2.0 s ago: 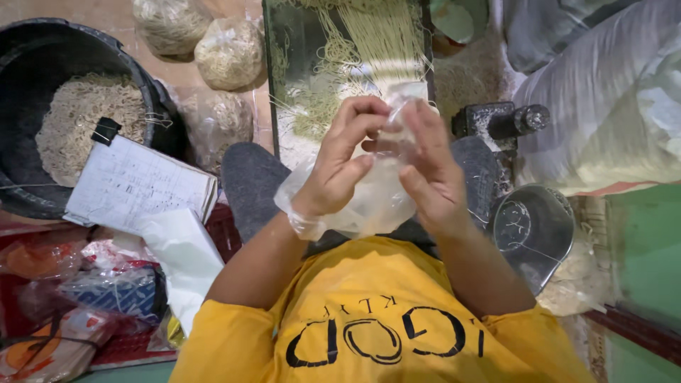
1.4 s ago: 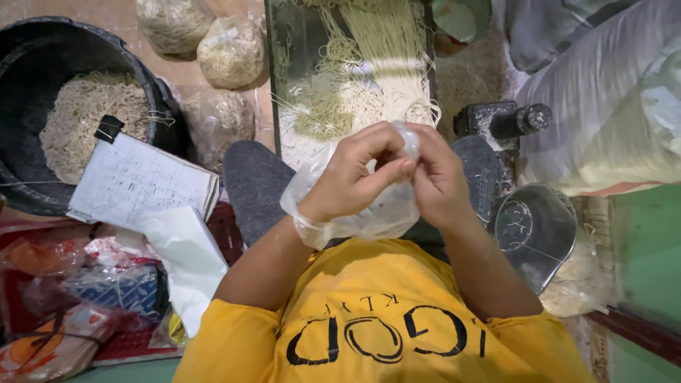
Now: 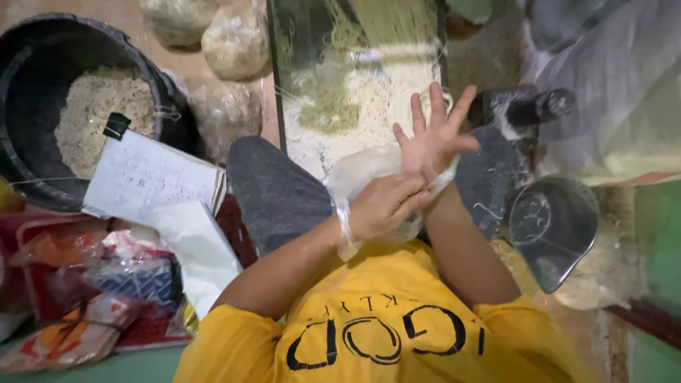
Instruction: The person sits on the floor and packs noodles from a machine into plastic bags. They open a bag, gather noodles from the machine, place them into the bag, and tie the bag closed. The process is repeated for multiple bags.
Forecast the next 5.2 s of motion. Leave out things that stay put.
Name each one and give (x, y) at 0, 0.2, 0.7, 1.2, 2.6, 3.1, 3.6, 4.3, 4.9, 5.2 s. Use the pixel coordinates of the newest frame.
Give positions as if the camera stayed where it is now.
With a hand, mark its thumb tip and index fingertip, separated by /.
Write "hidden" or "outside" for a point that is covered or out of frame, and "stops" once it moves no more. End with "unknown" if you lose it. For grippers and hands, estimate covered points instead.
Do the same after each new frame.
clear plastic bag: (360, 179) (363, 179) (392, 202) (378, 186) (372, 186) (376, 168) (346, 163) (366, 164) (340, 153) (341, 163)
bunch of pale noodles: (394, 90) (394, 90) (429, 72) (435, 34) (336, 127) (374, 30) (331, 121) (335, 127) (349, 103) (309, 72)
left hand: (425, 195)/(421, 194) (421, 209)/(421, 206) (432, 135)/(449, 88) (410, 76)/(403, 43) (313, 62)/(332, 66) (430, 68)/(440, 40) (305, 136)/(312, 105) (316, 48)/(323, 54) (297, 146)/(310, 128) (320, 81)/(362, 72)
right hand: (476, 142)/(463, 92) (414, 124)/(433, 116) (408, 145)/(395, 141) (414, 115)/(378, 122) (362, 167)/(354, 133) (444, 41)/(391, 31) (400, 43)/(399, 62) (397, 161)/(391, 139) (440, 24)/(441, 34) (361, 86)/(359, 85)

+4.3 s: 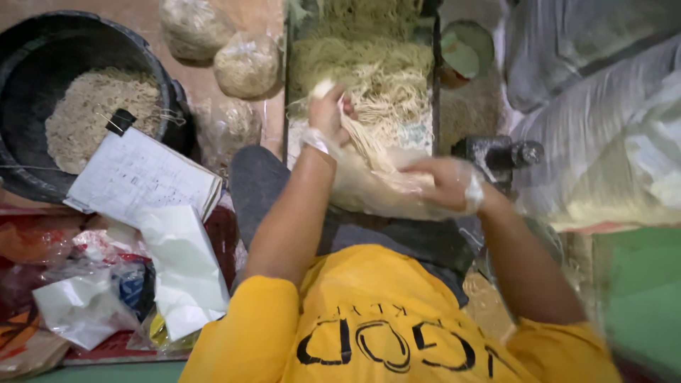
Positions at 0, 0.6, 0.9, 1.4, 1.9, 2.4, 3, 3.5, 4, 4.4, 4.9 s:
clear plastic bag: (378, 186) (355, 173) (361, 181) (386, 188) (373, 190) (370, 185) (402, 177) (357, 175) (387, 184) (378, 177) (360, 180)
bunch of pale noodles: (367, 144) (387, 123) (377, 87) (369, 149) (411, 134) (386, 88) (395, 66) (371, 135) (363, 128) (412, 67) (373, 136)
left hand: (343, 76)/(348, 82) (316, 161)/(329, 147) (355, 102)/(390, 101) (320, 71)/(338, 79) (378, 167)/(381, 169) (342, 63)/(403, 67) (422, 74)/(420, 67) (341, 154)/(336, 130) (297, 54)/(335, 62) (431, 102)/(433, 105) (343, 146)/(352, 126)
right hand: (410, 185)/(405, 165) (458, 71)/(459, 79) (390, 112)/(388, 111) (415, 189)/(402, 167) (495, 74)/(480, 81) (384, 129)/(377, 113) (443, 141)/(427, 109) (434, 84)/(436, 98) (398, 182)/(388, 155) (470, 84)/(402, 92) (411, 85)/(409, 96)

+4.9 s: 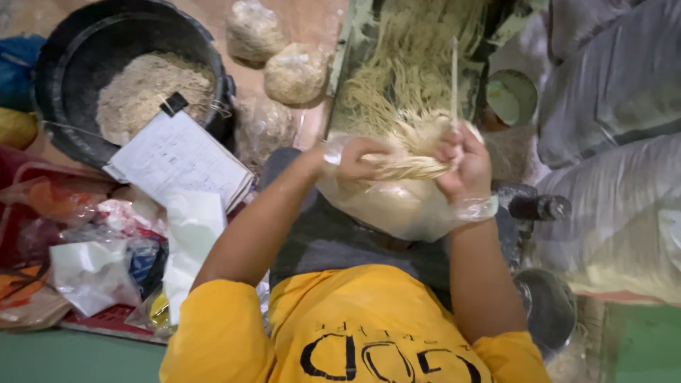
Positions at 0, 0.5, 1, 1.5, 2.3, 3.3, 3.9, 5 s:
clear plastic bag: (394, 204) (418, 215) (421, 211) (404, 197) (422, 206) (424, 214) (418, 201) (403, 189)
bunch of pale noodles: (415, 165) (411, 155) (501, 146) (434, 157) (425, 149) (411, 154) (437, 144) (404, 149)
left hand: (385, 169)/(396, 152) (361, 73)/(399, 89) (485, 192)/(474, 202) (414, 144)/(418, 145) (438, 102)/(440, 107) (349, 90)/(410, 95) (456, 151)/(454, 145) (358, 56)/(382, 66)
right hand: (461, 125)/(458, 135) (446, 218)/(441, 191) (560, 130)/(498, 115) (460, 122)/(456, 129) (460, 197)/(454, 159) (433, 204)/(423, 185) (491, 146)/(427, 143) (446, 210)/(439, 193)

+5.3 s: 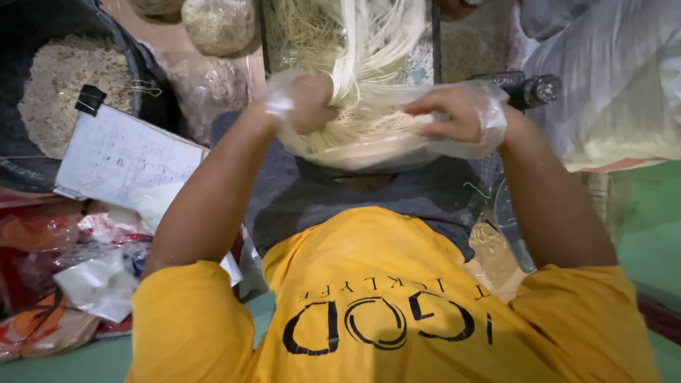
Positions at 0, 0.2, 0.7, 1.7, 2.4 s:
clear plastic bag: (378, 133) (376, 134) (382, 144) (353, 127) (356, 126)
bunch of pale noodles: (362, 112) (373, 116) (374, 112) (369, 80) (371, 91)
left hand: (336, 113)/(336, 108) (333, 98)/(334, 93) (372, 107)/(373, 105) (318, 39)/(310, 4) (353, 108)/(362, 76)
right hand: (422, 130)/(404, 107) (399, 100)/(373, 77) (421, 94)/(384, 101) (370, 50)/(366, 49) (388, 39)/(370, 45)

